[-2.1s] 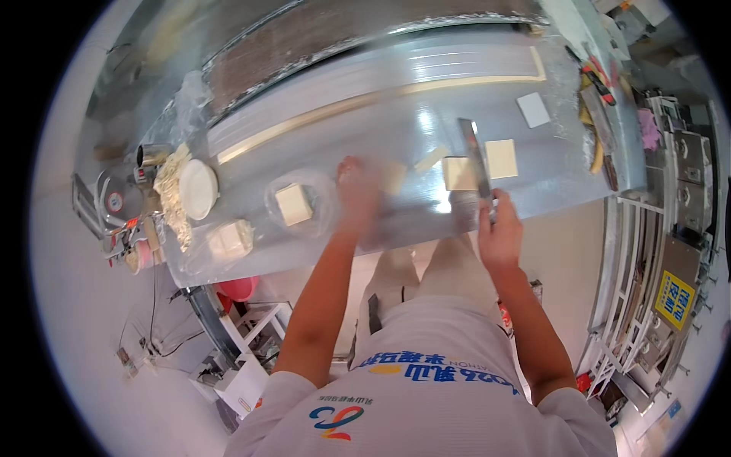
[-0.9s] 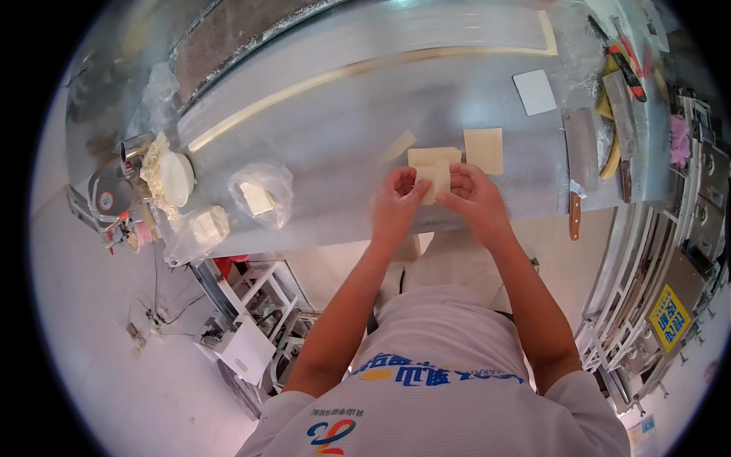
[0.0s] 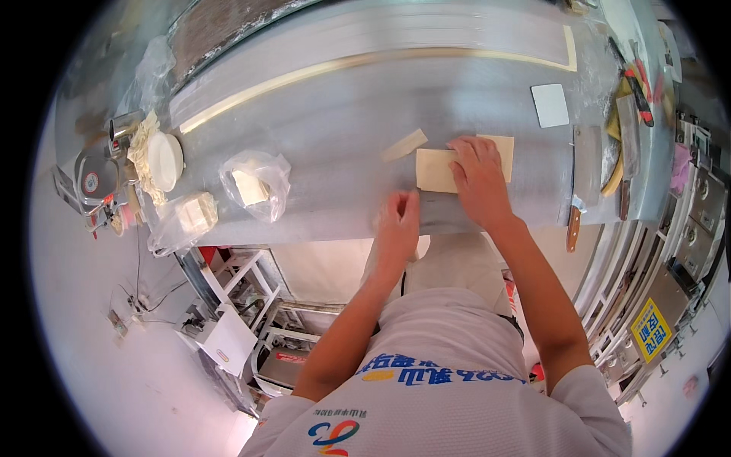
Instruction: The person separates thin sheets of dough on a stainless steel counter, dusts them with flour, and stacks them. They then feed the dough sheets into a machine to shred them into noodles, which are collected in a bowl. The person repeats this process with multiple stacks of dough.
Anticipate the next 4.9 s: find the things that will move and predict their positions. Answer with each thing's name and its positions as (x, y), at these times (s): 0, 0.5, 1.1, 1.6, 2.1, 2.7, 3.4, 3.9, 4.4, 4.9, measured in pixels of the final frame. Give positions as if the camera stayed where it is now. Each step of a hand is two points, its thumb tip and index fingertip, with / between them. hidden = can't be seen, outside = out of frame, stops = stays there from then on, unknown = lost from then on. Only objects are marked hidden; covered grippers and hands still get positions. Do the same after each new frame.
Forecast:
thick stack of square dough sheets: (439, 170) (402, 224) (389, 232) (382, 228) (348, 221) (338, 204) (312, 260) (351, 218) (294, 278) (302, 281)
left hand: (416, 197)/(411, 205) (404, 237)/(409, 223) (382, 248)/(377, 242) (364, 253)/(358, 237) (317, 243)/(324, 247) (309, 234)/(328, 245) (354, 190)/(390, 170) (293, 172)/(345, 188) (299, 414)/(184, 311) (283, 416)/(188, 319)
right hand: (457, 164)/(455, 147) (418, 221)/(417, 212) (406, 205)/(387, 208) (408, 202)/(348, 232) (343, 212)/(352, 209) (282, 234)/(292, 202) (237, 267)/(237, 231) (309, 221)/(333, 201) (222, 305)/(206, 256) (216, 324)/(222, 266)

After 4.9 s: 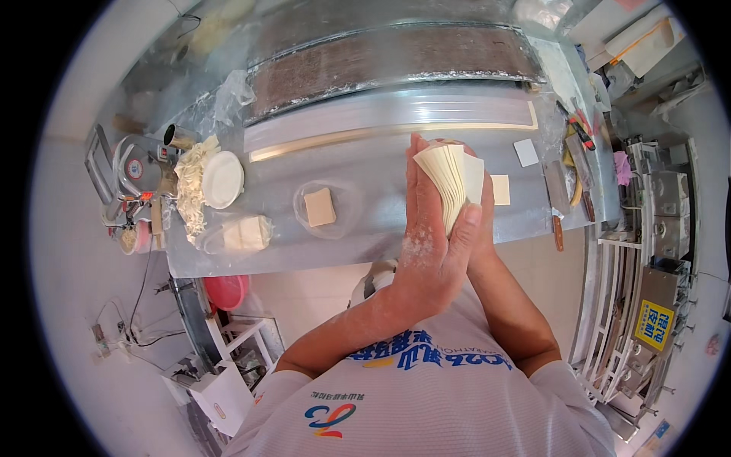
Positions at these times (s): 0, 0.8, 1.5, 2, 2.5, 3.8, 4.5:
thick stack of square dough sheets: (451, 181) (407, 161) (441, 211) (431, 212) (457, 193) (462, 187) (408, 202)
left hand: (472, 211)/(435, 149) (463, 195)/(469, 169) (433, 197)/(438, 196) (415, 193)/(425, 207) (399, 200)/(415, 217) (420, 153)/(463, 165) (425, 145)/(408, 169)
right hand: (426, 173)/(428, 154) (431, 119)/(429, 135) (463, 166)/(436, 187) (440, 207)/(436, 192) (459, 174)/(457, 160) (475, 180)/(482, 168) (499, 184)/(485, 194)

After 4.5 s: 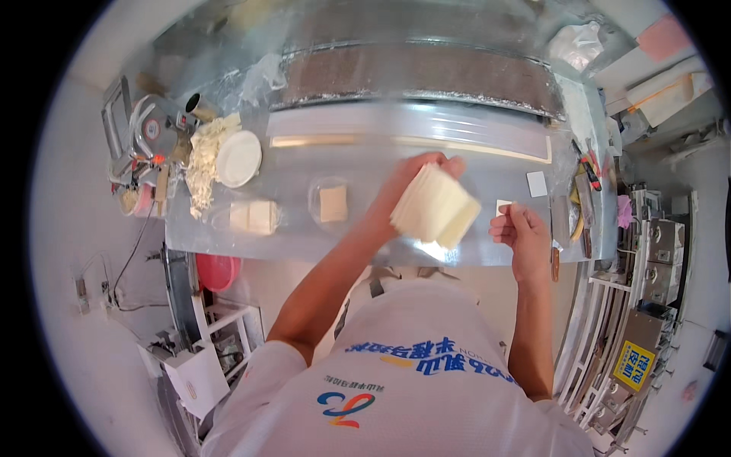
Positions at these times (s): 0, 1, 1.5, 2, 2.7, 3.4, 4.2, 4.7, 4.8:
thick stack of square dough sheets: (435, 206) (460, 202) (459, 218) (441, 231) (430, 205) (376, 210) (366, 215) (373, 219) (373, 218)
left hand: (461, 156)/(439, 175) (482, 194)/(466, 188) (485, 183)/(453, 181) (481, 194)/(458, 191) (442, 154)/(424, 163) (377, 153)/(399, 184) (360, 157)/(386, 189) (375, 172)/(397, 166) (378, 175)/(395, 159)
right hand: (516, 205)/(501, 212) (495, 178)/(468, 173) (494, 183)/(454, 169) (490, 183)/(443, 174) (494, 181)/(447, 182) (400, 220)/(400, 193) (376, 253)/(390, 202) (397, 244)/(399, 210) (397, 244)/(399, 210)

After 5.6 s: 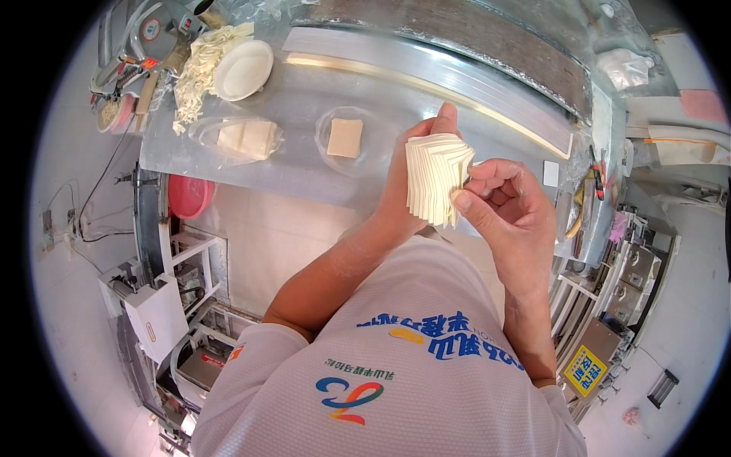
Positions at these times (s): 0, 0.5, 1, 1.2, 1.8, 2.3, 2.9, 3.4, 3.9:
thick stack of square dough sheets: (436, 177) (432, 173) (429, 169) (428, 169) (422, 169) (417, 179) (397, 177) (356, 179) (339, 183)
small bunch of square dough sheets: hidden hidden hidden hidden hidden hidden hidden (388, 158) (362, 164)
left hand: (454, 115)/(463, 150) (440, 125)/(461, 143) (432, 114)/(451, 150) (435, 125)/(454, 150) (424, 118)/(446, 157) (420, 114)/(433, 148) (386, 131)/(415, 142) (350, 119)/(383, 131) (336, 125)/(367, 139)
right hand: (459, 200)/(474, 173) (456, 213)/(484, 166) (440, 227)/(478, 176) (440, 228)/(468, 191) (445, 220)/(455, 207) (479, 186)/(461, 162) (443, 178)/(433, 163) (397, 167)/(403, 148) (383, 150)/(384, 139)

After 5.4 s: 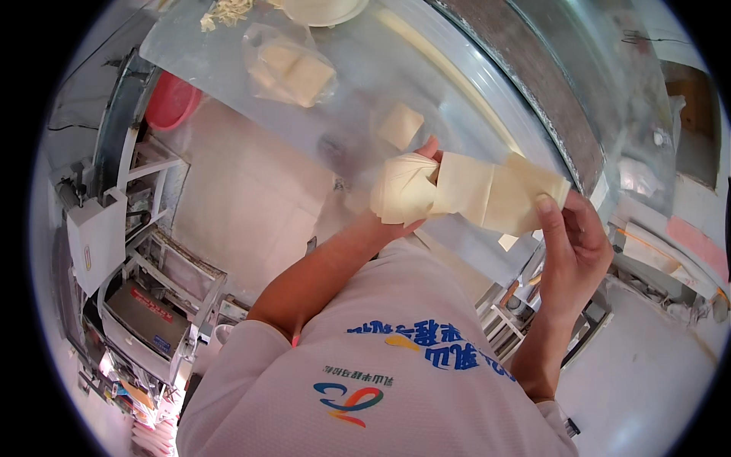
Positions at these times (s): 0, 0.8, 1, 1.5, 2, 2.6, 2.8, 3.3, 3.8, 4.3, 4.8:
thick stack of square dough sheets: (404, 189) (401, 209) (398, 223) (384, 192) (381, 167) (381, 164) (380, 162) (389, 154) (452, 172) (472, 192) (480, 200)
small bunch of square dough sheets: (522, 195) (523, 209) (498, 215) (413, 150) (400, 129) stops
torn dough sheet: hidden hidden hidden hidden hidden hidden hidden (420, 163) (506, 194) (526, 221) (551, 237)
left hand: (427, 142)/(454, 167) (455, 193)/(453, 197) (453, 209)/(474, 215) (404, 162)/(408, 171) (399, 143)/(406, 157) (396, 139)/(403, 155) (396, 139)/(400, 154) (412, 119)/(422, 136) (468, 149)/(480, 156) (494, 201)/(502, 186) (512, 177)/(506, 202)
right hand: (544, 206)/(546, 196) (550, 219)/(550, 201) (525, 218)/(521, 204) (424, 137)/(424, 136) (410, 117)/(411, 112) (423, 129)/(431, 122) (421, 127)/(426, 120) (441, 159)/(439, 151) (536, 206)/(534, 205) (560, 234)/(555, 224) (592, 255)/(591, 240)

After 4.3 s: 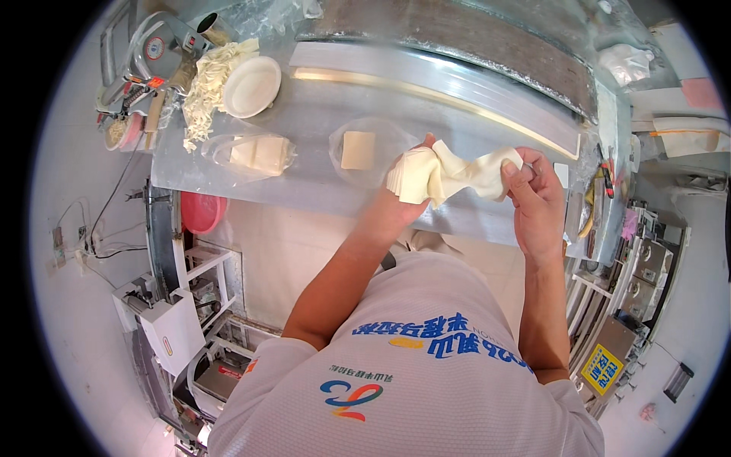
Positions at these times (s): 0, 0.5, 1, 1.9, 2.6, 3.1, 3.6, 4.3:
thick stack of square dough sheets: (415, 175) (422, 178) (435, 189) (417, 174) (439, 191) (431, 189) (434, 195) (457, 216)
torn dough sheet: (485, 173) (518, 174) (521, 183) (569, 186) (523, 177) stops
thin pale dough sheet: hidden hidden hidden (451, 179) (472, 206) (483, 207) (502, 208) (472, 210)
left hand: (442, 170)/(443, 153) (442, 140)/(450, 165) (456, 152)/(463, 175) (427, 130)/(439, 158) (460, 144)/(469, 175) (442, 154)/(445, 172) (433, 189)/(427, 174) (448, 215)/(465, 187)
right hand: (510, 165)/(505, 158) (560, 166)/(553, 150) (560, 180)/(554, 166) (597, 185)/(591, 171) (496, 200)/(487, 191) (502, 201)/(502, 197) (506, 194)/(503, 190) (489, 196)/(483, 196)

